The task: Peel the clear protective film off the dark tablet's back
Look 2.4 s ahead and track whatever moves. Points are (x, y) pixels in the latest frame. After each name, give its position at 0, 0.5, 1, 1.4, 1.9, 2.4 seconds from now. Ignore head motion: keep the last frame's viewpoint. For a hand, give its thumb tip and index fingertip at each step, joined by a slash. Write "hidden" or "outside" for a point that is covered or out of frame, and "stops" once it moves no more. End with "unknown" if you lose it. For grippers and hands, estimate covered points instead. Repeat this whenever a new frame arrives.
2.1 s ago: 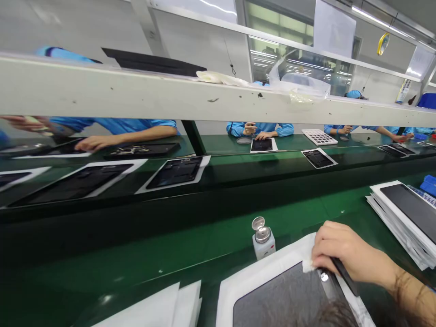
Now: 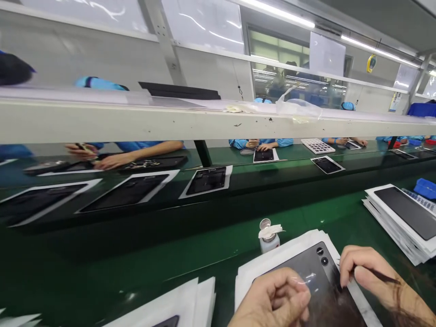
black tweezers: (375, 273) (383, 295) (382, 299) (380, 310) (390, 290) (384, 284)
clear protective film: hidden (327, 302) (320, 308) (328, 307) (331, 312) (333, 318)
right hand: (350, 270)/(346, 289) (349, 297)/(357, 325) (347, 296)/outside (358, 324)/(344, 293) (396, 294)/(365, 289) (361, 307)/(371, 303)

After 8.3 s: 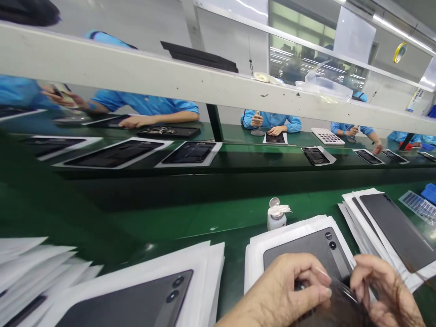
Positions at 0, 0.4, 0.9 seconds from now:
black tweezers: (365, 295) (376, 265) (368, 260)
clear protective film: (339, 298) (343, 311) (344, 310)
left hand: (331, 305)/(327, 293) (333, 306)/(329, 308) (328, 309)/(326, 307)
right hand: (378, 298)/(360, 258) (357, 284)/(363, 277) (349, 278)/(355, 269)

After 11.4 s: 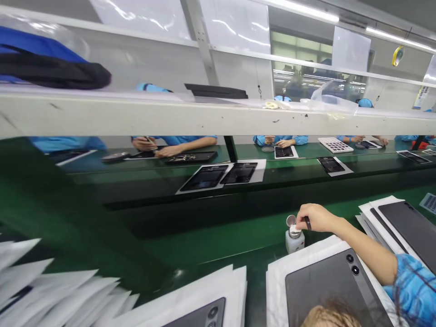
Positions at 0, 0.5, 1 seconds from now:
black tweezers: (307, 223) (381, 233) (410, 287)
right hand: (298, 228)/(300, 230) (371, 216)/(353, 230) (397, 309)/(403, 297)

